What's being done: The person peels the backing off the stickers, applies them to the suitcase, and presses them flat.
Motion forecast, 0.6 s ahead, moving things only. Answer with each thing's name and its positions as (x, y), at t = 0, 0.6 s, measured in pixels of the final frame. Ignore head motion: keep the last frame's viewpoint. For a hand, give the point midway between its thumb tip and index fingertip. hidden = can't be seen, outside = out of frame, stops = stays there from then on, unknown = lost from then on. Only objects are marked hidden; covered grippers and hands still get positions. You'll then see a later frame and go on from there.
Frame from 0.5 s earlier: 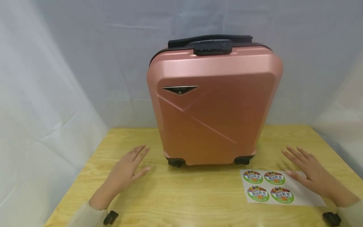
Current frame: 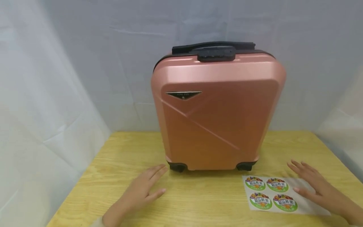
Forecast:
left hand: (164, 176) (206, 186)

